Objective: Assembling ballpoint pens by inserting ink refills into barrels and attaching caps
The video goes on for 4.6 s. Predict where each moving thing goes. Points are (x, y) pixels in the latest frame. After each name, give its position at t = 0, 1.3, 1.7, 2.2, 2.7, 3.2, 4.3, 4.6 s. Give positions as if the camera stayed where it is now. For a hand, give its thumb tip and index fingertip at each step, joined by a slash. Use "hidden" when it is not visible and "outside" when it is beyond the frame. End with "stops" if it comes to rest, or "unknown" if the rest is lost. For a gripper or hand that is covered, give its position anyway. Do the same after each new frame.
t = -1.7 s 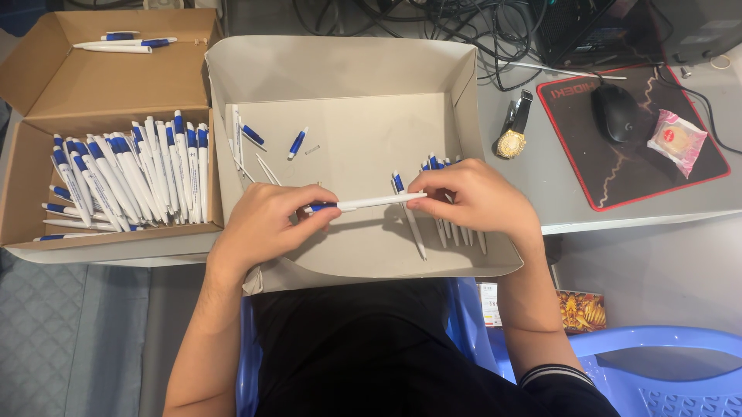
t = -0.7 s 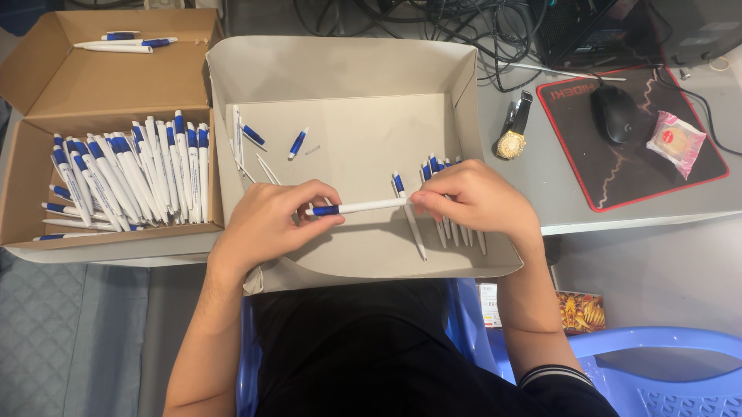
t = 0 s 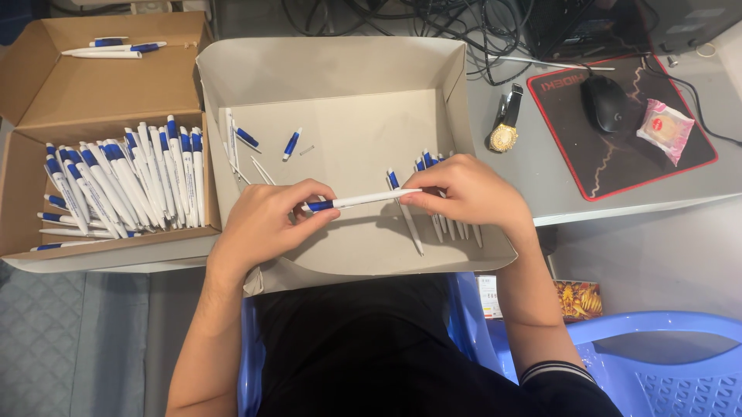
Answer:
white ballpoint pen with blue top: (362, 199) (359, 201) (361, 202) (361, 200) (362, 202) (363, 201) (373, 184) (403, 203)
left hand: (328, 213)/(330, 203) (329, 212)/(333, 203) (330, 214)/(334, 202) (330, 210)/(336, 202) (329, 213)/(334, 204) (329, 209)/(338, 207) (379, 157)/(371, 168) (407, 172)/(396, 187)
right hand: (404, 195)/(407, 205) (402, 197)/(408, 208) (403, 192)/(427, 214) (401, 197)/(420, 212) (403, 193)/(426, 216) (402, 205)/(401, 204) (445, 172)/(418, 194) (444, 181)/(429, 206)

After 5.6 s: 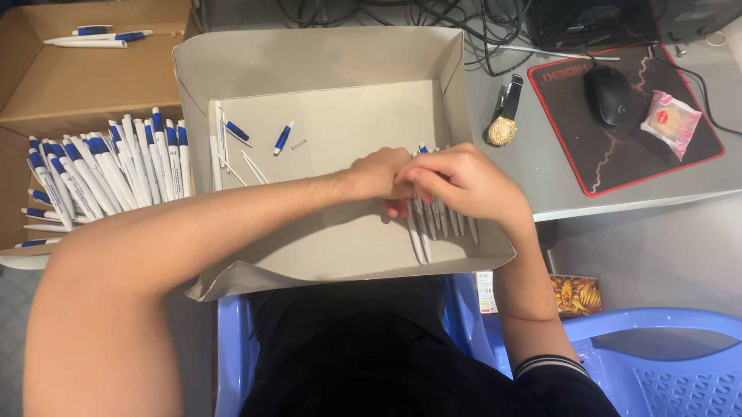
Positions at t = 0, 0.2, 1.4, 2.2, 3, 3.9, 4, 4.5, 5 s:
thin white ink refill: (256, 168) (256, 168) (263, 187) (284, 173) (386, 189) (389, 193) (398, 193) (402, 195) (410, 191)
small metal spring: (298, 144) (298, 144) (298, 144) (298, 144) (298, 144) (298, 144) (298, 144) (319, 139) (342, 135)
left hand: (415, 188)/(413, 202) (405, 186)/(400, 194) (250, 157)/(255, 164) (267, 158)/(269, 160) (370, 202)/(375, 199) (210, 61)/(201, 71) (222, 91)/(220, 89) (283, 138)/(277, 139) (292, 135)/(287, 134)
right hand: (409, 168)/(397, 185) (410, 171)/(406, 172) (412, 185)/(410, 189) (412, 186)/(411, 190) (396, 189)/(396, 196) (405, 188)/(390, 198) (409, 187)/(401, 200) (407, 185)/(422, 199) (414, 179)/(425, 198)

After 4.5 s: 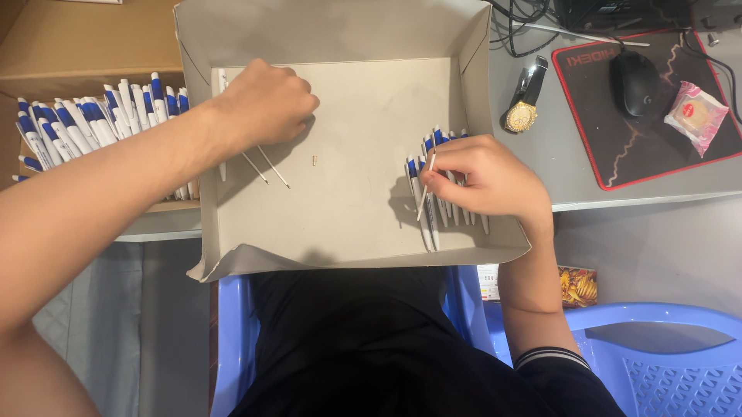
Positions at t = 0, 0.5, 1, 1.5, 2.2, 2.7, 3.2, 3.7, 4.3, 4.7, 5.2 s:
thin white ink refill: (427, 186) (436, 182) (445, 173) (434, 152) (434, 156) (432, 159) (433, 163) (437, 167) (437, 173) (436, 171) (436, 163)
small metal spring: (331, 119) (358, 116) (389, 112) (411, 133) (421, 148) (418, 157) (414, 161) (411, 167) (412, 177) (410, 173) (407, 160)
white pen barrel: (223, 81) (223, 81) (223, 81) (223, 81) (223, 81) (223, 81) (223, 81) (251, 69) (281, 56) (301, 47) (381, 149)
left hand: (292, 115)/(285, 116) (301, 112)/(296, 112) (360, 99)/(364, 100) (372, 115)/(383, 122) (407, 133)/(395, 138) (418, 162)/(411, 142) (241, 80)/(243, 74) (220, 82)/(231, 78) (218, 85)/(232, 82) (279, 56)/(274, 50) (357, 146)/(352, 144)
right hand: (425, 173)/(439, 189) (433, 168)/(443, 188) (437, 159)/(431, 184) (430, 157)/(412, 172) (428, 159)/(412, 173) (427, 160)/(431, 165) (422, 163)/(416, 168) (419, 169)/(417, 165) (424, 175)/(427, 176) (430, 172)/(426, 172) (424, 161)/(424, 164)

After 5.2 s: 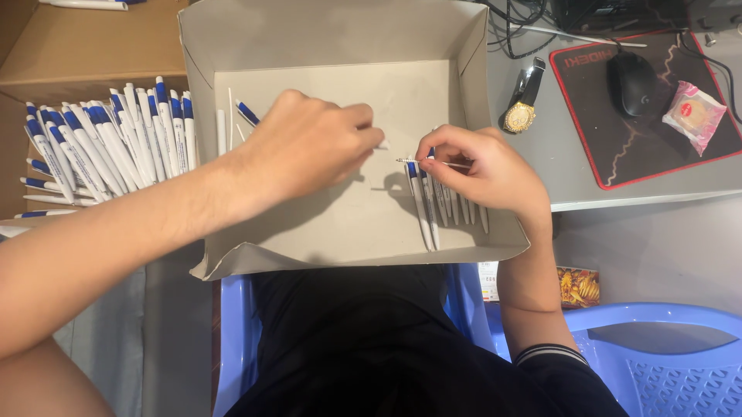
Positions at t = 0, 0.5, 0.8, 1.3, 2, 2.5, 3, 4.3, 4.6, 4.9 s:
white pen barrel: (379, 146) (387, 161) (390, 170) (401, 172) (412, 164) (409, 162) stops
left hand: (357, 147)/(352, 145) (364, 160)/(357, 161) (373, 169)/(371, 167) (383, 174)/(384, 166) (396, 164)/(402, 154) (407, 170)/(410, 156) (322, 142)/(330, 130) (323, 152)/(334, 150) (331, 157)/(345, 154) (346, 156)/(356, 157)
right hand: (424, 161)/(423, 163) (424, 163)/(419, 162) (423, 165)/(415, 167) (432, 171)/(413, 151) (423, 176)/(405, 145) (422, 176)/(421, 176) stops

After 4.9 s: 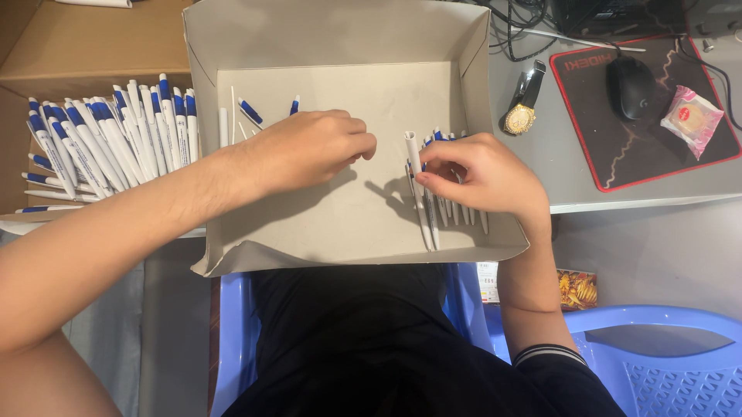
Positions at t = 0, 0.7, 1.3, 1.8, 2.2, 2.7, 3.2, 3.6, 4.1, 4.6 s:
tiny beige click insert: hidden (390, 118) (400, 140) (399, 143) (400, 145) (397, 144) (395, 144) (396, 137) (398, 133) (387, 132)
blue pen cap with white clicker: (294, 108) (294, 108) (294, 108) (294, 108) (294, 108) (294, 108) (294, 108) (294, 108) (302, 114) (349, 113)
left hand: (348, 155)/(359, 156) (393, 130)/(383, 120) (400, 138)/(395, 130) (401, 142)/(394, 137) (400, 138)/(396, 135) (401, 143)/(395, 139) (393, 106)/(390, 105) (311, 116)/(275, 107) (290, 121)/(277, 121) (320, 111)/(322, 108)

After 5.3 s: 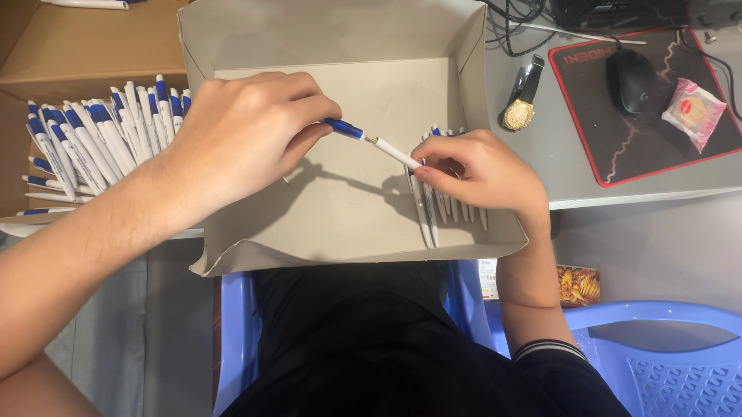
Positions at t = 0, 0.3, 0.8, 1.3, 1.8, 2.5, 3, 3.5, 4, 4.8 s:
white pen barrel: (403, 158) (403, 159) (404, 163) (401, 170) (403, 169) (403, 168) (404, 169) (400, 165) (375, 167) (380, 167)
blue pen cap with white clicker: (344, 129) (349, 133) (353, 149) (342, 172) (347, 172) (350, 171) (351, 170) (344, 167) (308, 173) (316, 171)
left hand: (322, 123)/(327, 118) (326, 128)/(331, 124) (342, 155)/(349, 139) (340, 180)/(349, 170) (349, 177)/(358, 171) (357, 177)/(361, 169) (359, 177)/(365, 169) (352, 168)/(362, 163) (318, 177)/(330, 171) (326, 178)/(335, 168)
right hand: (419, 170)/(419, 172) (418, 171)/(418, 175) (418, 168)/(417, 173) (414, 171)/(405, 171) (415, 166)/(403, 169) (419, 159)/(411, 170) (422, 159)/(422, 180) (420, 158)/(404, 166) (419, 164)/(406, 165) (419, 160)/(429, 186)

